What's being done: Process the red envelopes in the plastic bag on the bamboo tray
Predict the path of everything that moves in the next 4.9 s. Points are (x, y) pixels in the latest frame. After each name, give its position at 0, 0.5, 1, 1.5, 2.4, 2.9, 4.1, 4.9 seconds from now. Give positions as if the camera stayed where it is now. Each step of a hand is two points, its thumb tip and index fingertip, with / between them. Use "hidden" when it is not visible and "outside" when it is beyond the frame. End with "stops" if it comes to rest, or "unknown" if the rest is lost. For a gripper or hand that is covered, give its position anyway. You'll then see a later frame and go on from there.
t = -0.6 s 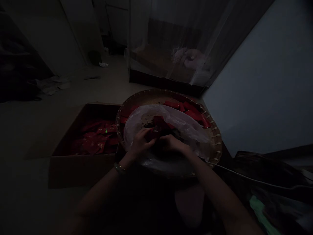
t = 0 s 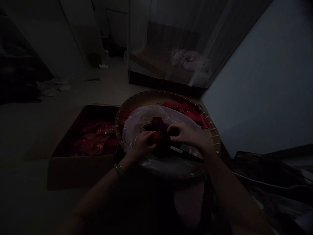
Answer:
red foil envelope: (156, 138) (155, 138) (156, 138) (156, 139) (155, 139) (160, 140) (158, 144) (165, 143)
left hand: (156, 143)/(157, 133) (155, 143)/(157, 133) (156, 144)/(157, 132) (155, 144)/(157, 133) (156, 145)/(156, 133) (157, 150)/(158, 141) (159, 153)/(161, 148) (163, 158)/(164, 152)
right hand: (171, 137)/(167, 135) (164, 138)/(159, 135) (166, 133)/(161, 125) (164, 134)/(162, 128) (157, 142)/(158, 136) (168, 136)/(169, 139) (160, 139)/(164, 141) (173, 128)/(172, 132)

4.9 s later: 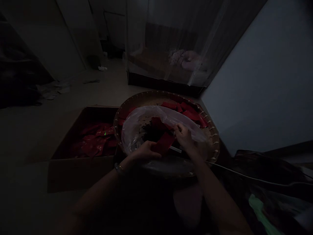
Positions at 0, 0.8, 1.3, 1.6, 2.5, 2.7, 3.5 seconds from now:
red foil envelope: (163, 143) (162, 141) (163, 144) (163, 143) (168, 152) stops
black corded heat sealer: (186, 154) (187, 149) (185, 155) (185, 154) (192, 148) (193, 146) (188, 146)
left hand: (162, 159)/(163, 153) (161, 156)/(164, 148) (165, 158)/(166, 152) (165, 158)/(166, 152) (166, 164)/(168, 162) (165, 164)/(168, 161) (165, 163)/(168, 159)
right hand: (171, 128)/(171, 132) (178, 153)/(178, 143) (179, 157)/(175, 142) (179, 156)/(177, 148) (177, 145)/(175, 140) (181, 142)/(179, 138) (179, 146)/(178, 140)

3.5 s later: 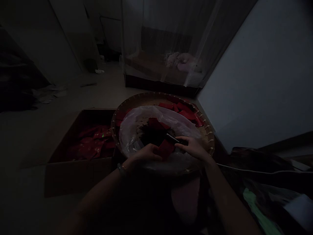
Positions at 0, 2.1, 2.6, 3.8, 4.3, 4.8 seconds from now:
red foil envelope: hidden hidden (158, 139) (160, 146) (160, 142) (154, 137)
black corded heat sealer: (183, 144) (184, 153) stops
left hand: (162, 161)/(165, 157) (147, 132)/(145, 130) (154, 142)/(153, 135) (153, 143)/(154, 141) (153, 142)/(153, 132) (152, 143)/(154, 132)

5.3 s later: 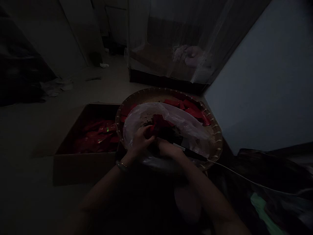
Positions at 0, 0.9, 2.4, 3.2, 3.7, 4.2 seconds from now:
red foil envelope: (154, 132) (152, 132) (156, 134) (158, 137) stops
left hand: (153, 135)/(152, 126) (153, 135)/(152, 126) (157, 140)/(157, 129) (158, 144)/(160, 134) (157, 143)/(160, 135) (160, 144)/(160, 135)
right hand: (158, 152)/(149, 143) (157, 149)/(150, 143) (167, 134)/(161, 129) (165, 137)/(161, 132) (161, 138)/(159, 137) (161, 137)/(157, 136)

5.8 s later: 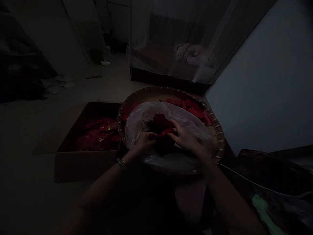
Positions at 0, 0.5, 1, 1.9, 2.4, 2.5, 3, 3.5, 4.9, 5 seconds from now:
red foil envelope: (164, 134) (159, 139) (157, 136) (159, 136) (159, 137) (158, 137) (158, 137) (159, 136) (165, 137) (162, 139)
left hand: (158, 141)/(160, 137) (160, 142)/(163, 134) (157, 142)/(159, 128) (157, 141)/(160, 131) (156, 141)/(159, 131) (156, 141)/(159, 130) (157, 140)/(158, 130) (157, 141)/(159, 130) (163, 147)/(163, 142) (163, 148)/(163, 144)
right hand: (168, 134)/(167, 120) (160, 135)/(158, 123) (166, 144)/(162, 143) (166, 134)/(161, 130) (167, 139)/(162, 135) (166, 148)/(162, 143) (168, 145)/(164, 143) (165, 133)/(161, 126) (172, 129)/(173, 125) (164, 134)/(166, 129)

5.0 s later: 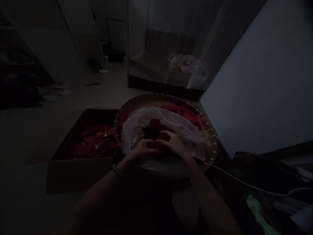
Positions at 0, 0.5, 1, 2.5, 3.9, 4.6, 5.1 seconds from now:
red foil envelope: (158, 144) (161, 146) (157, 140) (167, 148) (163, 146) hidden hidden
black corded heat sealer: (194, 159) (194, 159) (186, 154) (187, 144) (185, 155) stops
left hand: (159, 152)/(159, 148) (160, 149)/(160, 149) (160, 146)/(158, 141) (165, 159)/(166, 157) (157, 153)/(158, 152) (129, 130)/(131, 127) (143, 135)/(143, 133)
right hand: (160, 139)/(162, 134) (159, 136)/(160, 140) (178, 158)/(176, 148) (177, 145)/(176, 139) (178, 141)/(176, 138) (166, 131)/(163, 134) unknown

